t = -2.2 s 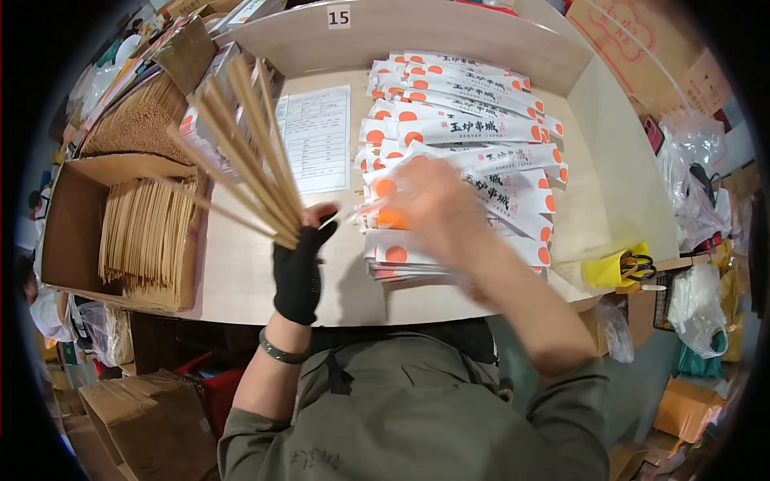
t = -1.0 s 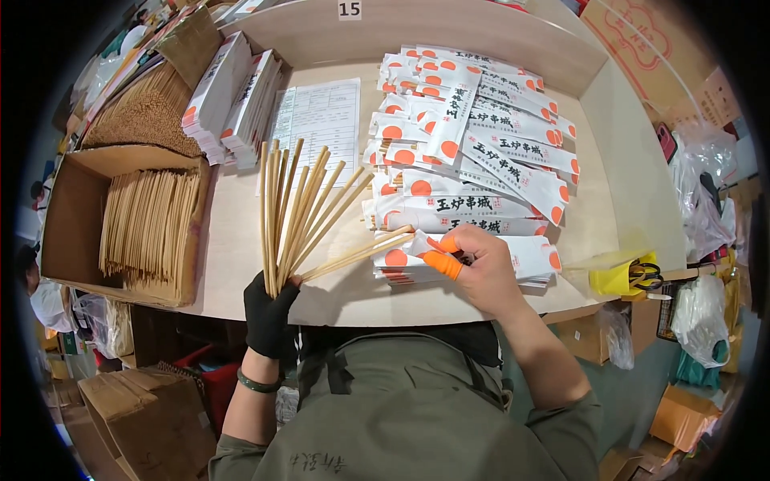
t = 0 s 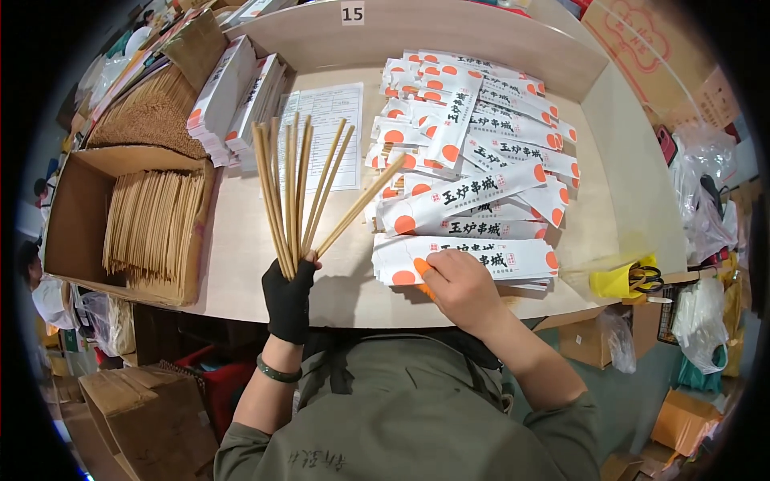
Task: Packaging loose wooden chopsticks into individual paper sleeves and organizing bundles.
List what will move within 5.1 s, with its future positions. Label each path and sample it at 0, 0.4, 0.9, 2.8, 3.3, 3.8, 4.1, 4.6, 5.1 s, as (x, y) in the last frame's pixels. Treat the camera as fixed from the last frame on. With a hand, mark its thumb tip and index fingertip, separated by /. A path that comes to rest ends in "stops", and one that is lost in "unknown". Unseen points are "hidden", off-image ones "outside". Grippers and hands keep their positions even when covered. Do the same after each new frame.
small bunch of wooden chopsticks: (295, 198) (285, 212) (267, 218) (293, 137) (361, 189) (349, 207) (363, 209) (307, 208) (289, 231)
white printed paper sleeve: (472, 265) (476, 260) (487, 256) (476, 237) (492, 195) stops
white printed paper sleeve: hidden hidden hidden hidden (459, 253) (467, 267) (470, 267) (476, 277) (483, 259)
left hand: (310, 257)/(312, 259) (293, 276)/(292, 278) (279, 279)/(277, 281) (296, 214)/(300, 216) (369, 259)/(372, 247) (381, 277)/(382, 274) (388, 276)/(390, 279) (322, 267)/(326, 267) (294, 295)/(294, 295)
right hand: (429, 281)/(427, 273) (431, 274)/(434, 265) (435, 264)/(444, 261) (436, 236)/(436, 232) (448, 282)/(437, 237) (449, 287)/(419, 246) (448, 293)/(424, 244) (431, 300)/(426, 288) (434, 270)/(447, 265)

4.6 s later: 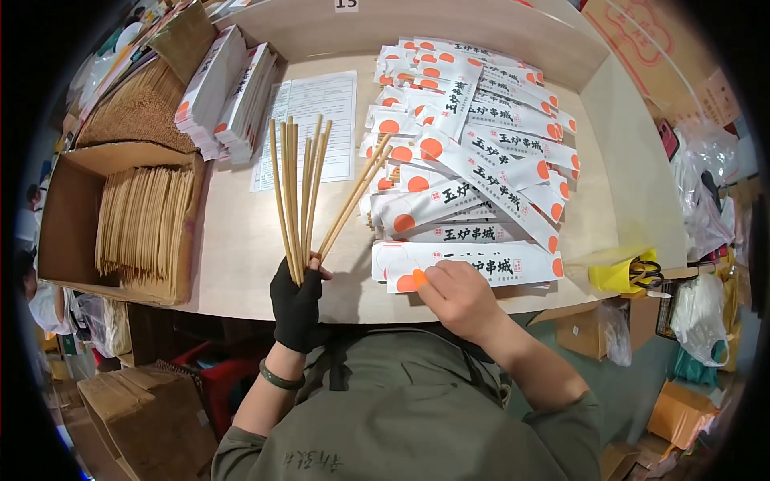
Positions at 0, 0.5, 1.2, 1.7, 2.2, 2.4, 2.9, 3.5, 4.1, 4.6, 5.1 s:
small bunch of wooden chopsticks: (301, 201) (283, 225) (259, 172) (335, 152) (311, 178) (299, 192) (288, 232) (302, 144) (289, 200) (315, 244) (294, 154)
white printed paper sleeve: (457, 101) (457, 101) (470, 86) (466, 176) (472, 158) stops
white printed paper sleeve: (475, 271) (482, 252) (435, 209) (463, 201) (474, 190) stops
white printed paper sleeve: hidden hidden (466, 262) (466, 262) (470, 261) (474, 266) (486, 246) (456, 235) (476, 219) (476, 219) hidden
white printed paper sleeve: hidden hidden hidden hidden hidden hidden hidden (468, 268) (473, 269) (483, 257) (463, 223)
left hand: (317, 261)/(320, 261) (289, 291)/(288, 290) (296, 229)/(300, 230) (358, 222)/(365, 220) (298, 235)/(299, 233) (299, 251)/(300, 250) (288, 288)/(286, 284) (328, 221)/(338, 216) (299, 262)/(307, 263) (292, 294)/(293, 292) (316, 221)/(326, 209)
right hand: (430, 294)/(425, 282) (432, 264)/(446, 259) (453, 128)/(441, 118) (476, 194)/(459, 170) (430, 289)/(421, 272) (430, 286)/(427, 276) (439, 252)/(455, 253) (407, 260)/(400, 234) (423, 289)/(422, 276) (434, 262)/(442, 261) (413, 260)/(408, 242)

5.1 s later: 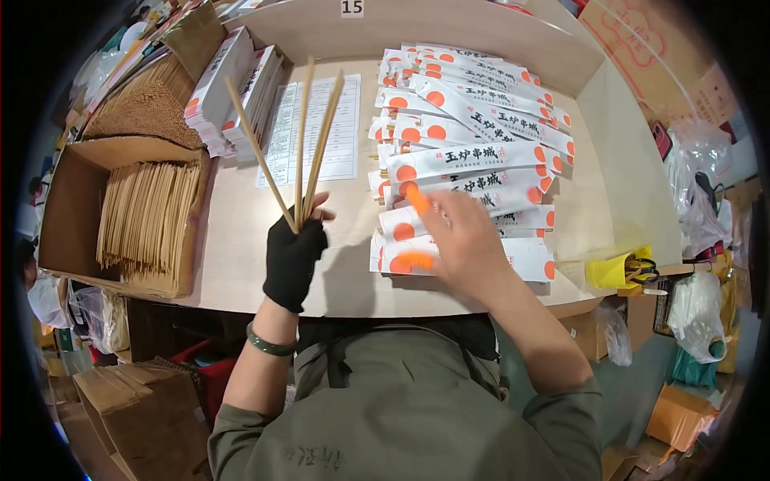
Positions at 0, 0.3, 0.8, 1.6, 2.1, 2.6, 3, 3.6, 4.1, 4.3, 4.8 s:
small bunch of wooden chopsticks: (301, 150) (325, 186) (340, 243) (337, 208) (342, 245) (187, 170) hidden hidden hidden hidden hidden
large bunch of wooden chopsticks: hidden hidden hidden hidden hidden hidden (173, 203) (284, 227) (286, 193) (273, 197) (297, 197)
white printed paper sleeve: (467, 256) (472, 261) (484, 250) (466, 220) (466, 220) hidden hidden hidden hidden hidden hidden
white printed paper sleeve: hidden hidden hidden (468, 266) (493, 248) (446, 193) stops
left hand: (320, 215)/(330, 204) (315, 248)/(323, 245) (298, 285)/(299, 280) (318, 258)/(325, 254) (298, 281)/(297, 283) (187, 219)/(193, 221) (185, 235)/(166, 228) (299, 244)/(293, 234) (342, 273)/(335, 250) (327, 268)/(330, 242) (326, 267)/(323, 264)
right hand: (415, 254)/(410, 236) (422, 279)/(424, 271) (436, 260)/(444, 252) (423, 280)/(424, 274) (443, 248)/(454, 246) (442, 204)/(444, 179) (413, 257)/(415, 240) (252, 277)/(266, 191) (328, 246)/(358, 178) (423, 276)/(423, 246) (432, 280)/(428, 269)

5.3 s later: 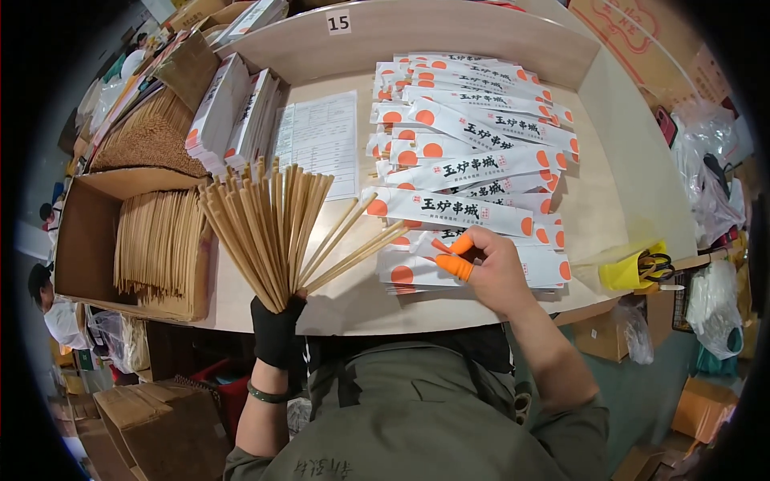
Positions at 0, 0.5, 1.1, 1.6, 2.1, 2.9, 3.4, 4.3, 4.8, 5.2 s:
large bunch of wooden chopsticks: (271, 234) (256, 195) (285, 208) (317, 245) (286, 195) (291, 220) (305, 228) (272, 211) (277, 240) (286, 244)
white printed paper sleeve: (491, 256) (440, 276) (469, 217) (469, 217) (469, 217) hidden hidden hidden hidden hidden
white printed paper sleeve: hidden (476, 270) (476, 267) (485, 249) (460, 199) (460, 199) (460, 199) hidden hidden hidden
white printed paper sleeve: hidden hidden hidden hidden (473, 267) (489, 238) (494, 248) (483, 207) stops
white printed paper sleeve: hidden hidden hidden hidden hidden hidden hidden (477, 269) (484, 249) (490, 250)
left hand: (301, 290)/(296, 296) (332, 268)/(327, 262) (316, 274)/(312, 276) (303, 289)/(294, 276) (342, 269)/(336, 265) (323, 300)/(319, 288) (306, 309)/(300, 303) (311, 267)/(307, 265) (300, 288)/(290, 275) (294, 293)/(283, 274)
right hand: (439, 265)/(454, 263) (395, 287)/(395, 272) (433, 281)/(440, 275) (431, 272)/(435, 261) (428, 290)/(424, 273) (442, 246)/(454, 243) (448, 265)/(454, 255) (428, 286)/(429, 278) (440, 258)/(451, 256) (446, 263)/(453, 256)

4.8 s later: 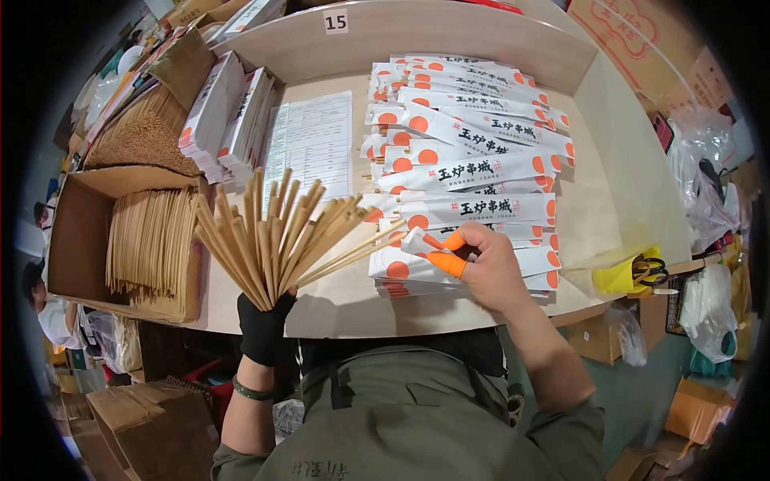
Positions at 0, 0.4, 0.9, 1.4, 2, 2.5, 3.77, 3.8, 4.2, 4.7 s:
large bunch of wooden chopsticks: (271, 240) (280, 244) (278, 169) (282, 205) (281, 167) (278, 194) (271, 182) (271, 184) (282, 211) (297, 214)
white printed paper sleeve: (479, 253) (484, 254) (474, 187) (474, 187) (474, 187) (474, 187) hidden hidden hidden hidden
white printed paper sleeve: hidden hidden (468, 266) (488, 261) (460, 252) (473, 214) stops
white printed paper sleeve: hidden hidden hidden hidden (472, 269) (478, 271) (473, 191) stops
left hand: (293, 290)/(283, 276) (287, 295)/(276, 275) (322, 249)/(322, 248) (306, 272)/(301, 268) (346, 265)/(346, 255) (312, 262)/(314, 257) (309, 248)/(310, 249) (309, 251)/(310, 252) (301, 285)/(303, 279) (304, 282)/(304, 269)
right hand: (434, 261)/(445, 260) (441, 266)/(448, 260) (420, 265)/(419, 248) (428, 272)/(442, 269) (385, 292)/(373, 277) (425, 288)/(425, 279) (424, 287)/(421, 278) (425, 287)/(425, 280) (434, 262)/(448, 258) (419, 271)/(422, 261)

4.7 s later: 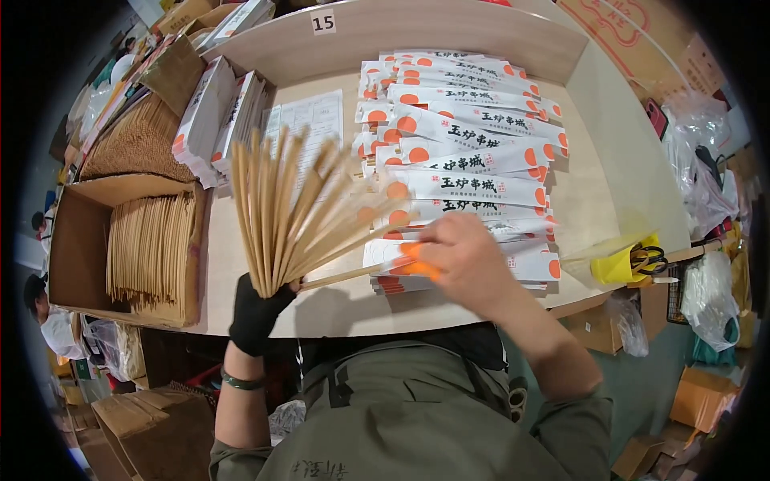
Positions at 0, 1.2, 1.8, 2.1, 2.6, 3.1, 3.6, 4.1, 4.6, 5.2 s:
large bunch of wooden chopsticks: (289, 216) (269, 227) (310, 246) (256, 231) (261, 166) (271, 201) (255, 224) (259, 175) (266, 201) (271, 224)
white printed paper sleeve: (472, 249) (460, 181) (460, 181) (460, 181) (460, 181) (460, 181) (460, 181) hidden hidden hidden
white printed paper sleeve: hidden (489, 250) (485, 247) (486, 245) (447, 225) (463, 199) stops
white printed paper sleeve: hidden hidden hidden hidden (470, 261) (469, 266) (483, 249) (439, 184) (443, 177) (443, 177)
white printed paper sleeve: hidden hidden hidden hidden hidden hidden hidden (460, 264) (467, 264) (489, 245)
left hand: (299, 283)/(298, 270) (286, 283)/(280, 276) (282, 285)/(269, 271) (280, 283)/(271, 274) (318, 242)/(322, 226) (300, 262)/(303, 266) (281, 279)/(273, 279) (308, 245)/(311, 236) (301, 264)/(304, 268) (270, 275)/(259, 268)
right hand: (411, 267)/(414, 257) (433, 257)/(445, 252) (433, 266)/(434, 253) (439, 261)/(443, 247) (382, 266)/(377, 247) (423, 281)/(427, 276) (439, 254)/(450, 254) (399, 266)/(398, 239) (420, 283)/(427, 279) (443, 259)/(448, 250)

